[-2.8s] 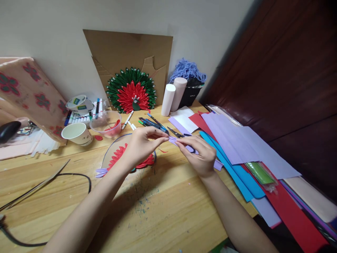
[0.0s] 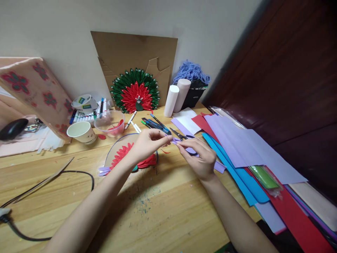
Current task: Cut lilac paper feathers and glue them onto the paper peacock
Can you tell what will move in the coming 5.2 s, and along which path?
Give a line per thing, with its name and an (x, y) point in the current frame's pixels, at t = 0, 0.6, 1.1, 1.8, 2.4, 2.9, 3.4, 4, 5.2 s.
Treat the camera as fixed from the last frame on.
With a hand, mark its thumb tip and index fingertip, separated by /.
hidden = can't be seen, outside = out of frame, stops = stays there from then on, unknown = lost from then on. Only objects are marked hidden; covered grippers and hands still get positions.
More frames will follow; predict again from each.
small lilac paper feather: (175, 141) (176, 140) (175, 141) (99, 160) (105, 169) stops
left hand: (174, 138)/(170, 144) (174, 138)/(171, 140) (174, 136)/(171, 139) (94, 158)/(96, 158) (100, 166)/(103, 166) (103, 165)/(105, 164) (104, 166)/(106, 166) (101, 166)/(105, 166) (105, 165)/(102, 169)
right hand: (180, 146)/(178, 145) (179, 147)/(176, 146) (179, 146)/(178, 147) (151, 174)/(149, 171) stops

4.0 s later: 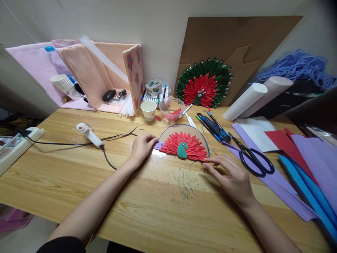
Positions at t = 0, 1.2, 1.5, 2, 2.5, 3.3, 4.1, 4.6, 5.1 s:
small lilac paper feather: (160, 143) (160, 143) (159, 143) (159, 143) (159, 143) (131, 150) (77, 154) (70, 158) (73, 159)
white hot glue gun: (90, 134) (90, 134) (90, 134) (90, 134) (90, 134) (90, 134) (88, 138) (96, 145) (95, 154)
left hand: (158, 139)/(158, 140) (159, 139)/(155, 142) (159, 139)/(156, 142) (159, 139)/(155, 141) (158, 139)/(155, 141) (124, 147)/(124, 149) (69, 157)/(77, 159) (63, 161)/(72, 162) (66, 161)/(75, 163)
right hand: (207, 166)/(205, 162) (207, 166)/(204, 163) (217, 160)/(212, 159) (241, 152)/(225, 153) (240, 153)/(224, 153) (135, 152)/(137, 151) (93, 149)/(98, 141) (94, 153)/(101, 159) (92, 163)/(99, 170)

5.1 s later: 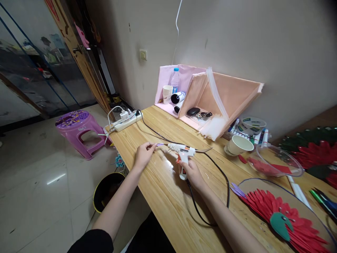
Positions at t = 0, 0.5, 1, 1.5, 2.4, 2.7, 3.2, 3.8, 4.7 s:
small lilac paper feather: (160, 145) (160, 145) (160, 145) (157, 141) (243, 170) (246, 176) (242, 175) (244, 180) (247, 187)
red paper peacock on cardboard semicircle: (282, 215) (282, 215) (282, 215) (282, 215) (282, 215) (281, 209) (276, 218) (279, 218) (281, 219)
white hot glue gun: (183, 154) (183, 154) (183, 153) (185, 149) (178, 135) stops
left hand: (157, 144)/(157, 147) (158, 144)/(157, 147) (158, 144)/(158, 147) (153, 141)/(154, 144) (236, 168)/(234, 165) (244, 172)/(241, 172) (242, 173)/(237, 168) (243, 177)/(241, 171) (245, 182)/(247, 178)
right hand: (179, 159)/(179, 169) (179, 161)/(180, 172) (179, 160)/(180, 170) (181, 153)/(178, 155) (282, 218)/(274, 219) (312, 218)/(300, 215) (262, 189)/(253, 189) (262, 192)/(258, 193) (261, 190)/(258, 193)

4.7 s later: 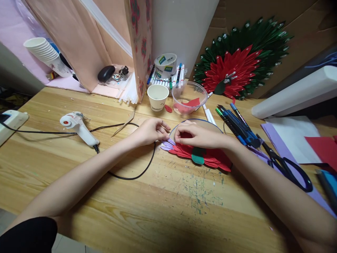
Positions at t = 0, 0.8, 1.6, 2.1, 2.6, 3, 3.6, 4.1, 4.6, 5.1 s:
left hand: (168, 138)/(170, 132) (165, 139)/(168, 133) (167, 137)/(167, 133) (168, 141)/(171, 141) (170, 141)/(169, 142) (170, 140)/(168, 142) (175, 143)/(174, 145) (173, 144)/(174, 145) (175, 144)/(172, 145) (171, 140)/(169, 142)
right hand: (178, 140)/(178, 143) (178, 140)/(177, 142) (175, 144)/(175, 145) (174, 141)/(175, 143) (187, 139)/(188, 141) (191, 140)/(194, 143) (192, 139)/(194, 141) (192, 138)/(194, 141) (191, 137)/(193, 140) (192, 135)/(194, 139)

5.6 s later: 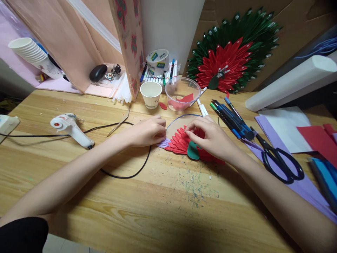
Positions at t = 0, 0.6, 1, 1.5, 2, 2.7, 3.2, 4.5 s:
red paper peacock on cardboard semicircle: (192, 143) (194, 143) (198, 143) (211, 139) stops
black scissors: (275, 158) (275, 158) (275, 158) (275, 158) (276, 154) (280, 149) (265, 157) outside
long folded lilac paper strip: (304, 189) (304, 189) (304, 189) (304, 189) (304, 189) (304, 189) (304, 189) (264, 141)
left hand: (165, 137)/(163, 140) (166, 139)/(166, 140) (169, 141)/(167, 141) (169, 137)/(168, 138) (236, 144)/(226, 145) (305, 157)/(268, 154) (270, 124)/(231, 116) outside/(294, 136)
right hand: (188, 132)/(189, 135) (192, 133)/(193, 137) (195, 134)/(195, 138) (212, 135)/(209, 138) (298, 156)/(293, 152) (279, 154)/(282, 155) (271, 168)/(277, 164) outside

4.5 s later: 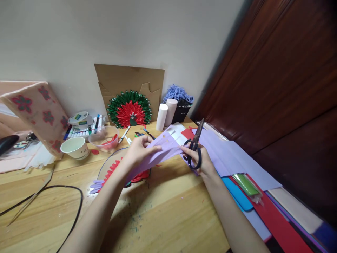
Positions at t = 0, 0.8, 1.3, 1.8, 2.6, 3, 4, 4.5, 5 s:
black scissors: (195, 146) (196, 147) (197, 149) (187, 151) (179, 161) (175, 164) (173, 164) (178, 153) (179, 160)
long folded lilac paper strip: (161, 152) (157, 161) (156, 162) (142, 154) (141, 158) (142, 162) (143, 161) (147, 168) (154, 185)
left hand: (164, 148)/(155, 147) (163, 155)/(155, 154) (162, 162)/(154, 160) (152, 144)/(147, 148) (153, 149)/(145, 151) (155, 155)/(146, 157) (155, 149)/(146, 154) (157, 163)/(147, 163) (163, 173)/(158, 173)
right hand: (181, 148)/(187, 148) (181, 149)/(187, 150) (183, 149)/(188, 152) (198, 152)/(180, 155) (178, 166)/(178, 169) (183, 166)/(171, 171) (172, 166)/(167, 168) (185, 152)/(171, 161) (165, 171)/(170, 167)

